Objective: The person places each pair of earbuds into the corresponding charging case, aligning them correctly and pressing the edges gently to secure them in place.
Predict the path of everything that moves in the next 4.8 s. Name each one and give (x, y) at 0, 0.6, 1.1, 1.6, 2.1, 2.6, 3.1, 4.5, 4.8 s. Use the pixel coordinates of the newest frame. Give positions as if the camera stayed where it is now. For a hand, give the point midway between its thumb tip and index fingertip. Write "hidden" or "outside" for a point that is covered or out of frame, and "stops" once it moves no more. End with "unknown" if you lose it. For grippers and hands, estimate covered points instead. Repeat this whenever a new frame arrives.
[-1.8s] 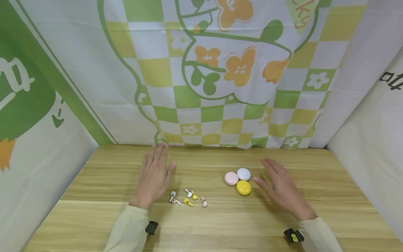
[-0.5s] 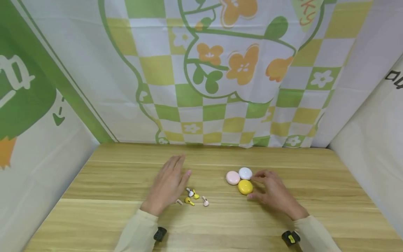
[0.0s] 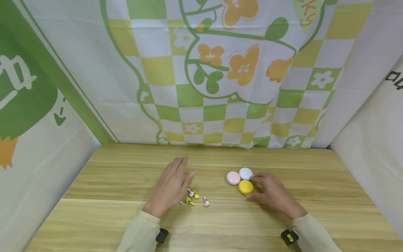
yellow charging case: (246, 187) (246, 187) (245, 187) (244, 185) (237, 185) (228, 187) (225, 184) (221, 173) (221, 174)
right hand: (242, 185) (240, 185) (238, 187) (237, 186) (230, 186) (221, 188) (218, 186) (217, 175) (217, 176)

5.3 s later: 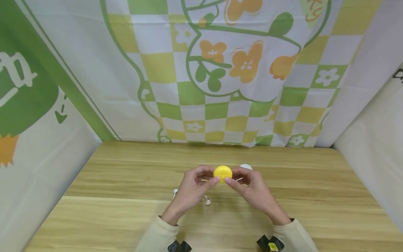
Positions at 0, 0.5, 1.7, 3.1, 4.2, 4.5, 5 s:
left hand: (213, 174) (213, 175) (213, 173) (200, 165) (186, 199) stops

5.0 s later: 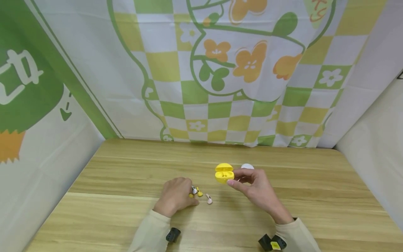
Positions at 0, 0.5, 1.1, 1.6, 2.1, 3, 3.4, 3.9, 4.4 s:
yellow charging case: (224, 174) (224, 174) (223, 175) (223, 175) (220, 177) (218, 181) stops
yellow earbud: (191, 196) (192, 193) (197, 187) (200, 180) (204, 174) (214, 176) (216, 177) (218, 179) (222, 181)
left hand: (188, 200) (190, 197) (194, 190) (198, 181) (202, 176) (212, 177) (213, 179) (213, 179) (212, 175)
right hand: (221, 178) (221, 178) (221, 179) (219, 180) (218, 182) (214, 184) stops

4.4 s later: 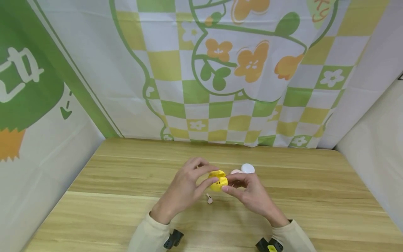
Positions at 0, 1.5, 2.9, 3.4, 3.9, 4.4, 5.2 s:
yellow charging case: (219, 181) (224, 175) stops
yellow earbud: (223, 181) (229, 175) stops
yellow earbud: hidden (199, 191) (204, 184) (204, 180) (205, 178) (205, 177) (204, 174)
left hand: (213, 174) (198, 191) (202, 184) (203, 180) (203, 179) (203, 178) (203, 175)
right hand: (215, 184) (222, 179) stops

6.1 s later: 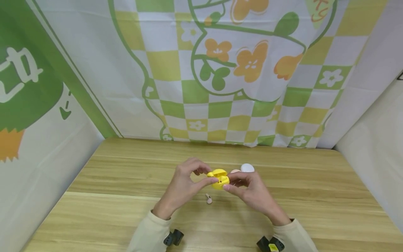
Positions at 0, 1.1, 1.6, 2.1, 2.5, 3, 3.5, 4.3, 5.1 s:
yellow earbud: (210, 174) (214, 176) (217, 180) (216, 180) (215, 182) hidden hidden hidden hidden
left hand: (209, 177) (212, 178) (208, 177) (204, 167) (206, 173) (209, 174) (212, 177) (211, 179) (210, 176)

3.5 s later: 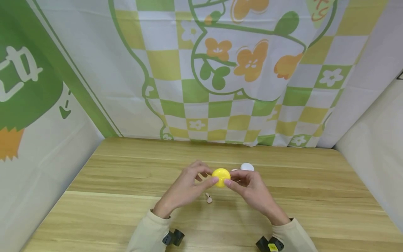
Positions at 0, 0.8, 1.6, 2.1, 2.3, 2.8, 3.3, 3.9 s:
yellow charging case: (221, 177) (220, 180) (222, 182) (236, 174) (247, 171) (269, 172) (273, 172) (270, 171)
left hand: (212, 177) (211, 178) (210, 175) (203, 171) (199, 169) (193, 168) (193, 169) (193, 171)
right hand: (217, 178) (213, 180) (214, 185) (228, 176) (238, 173) (260, 171) (263, 173) (261, 175)

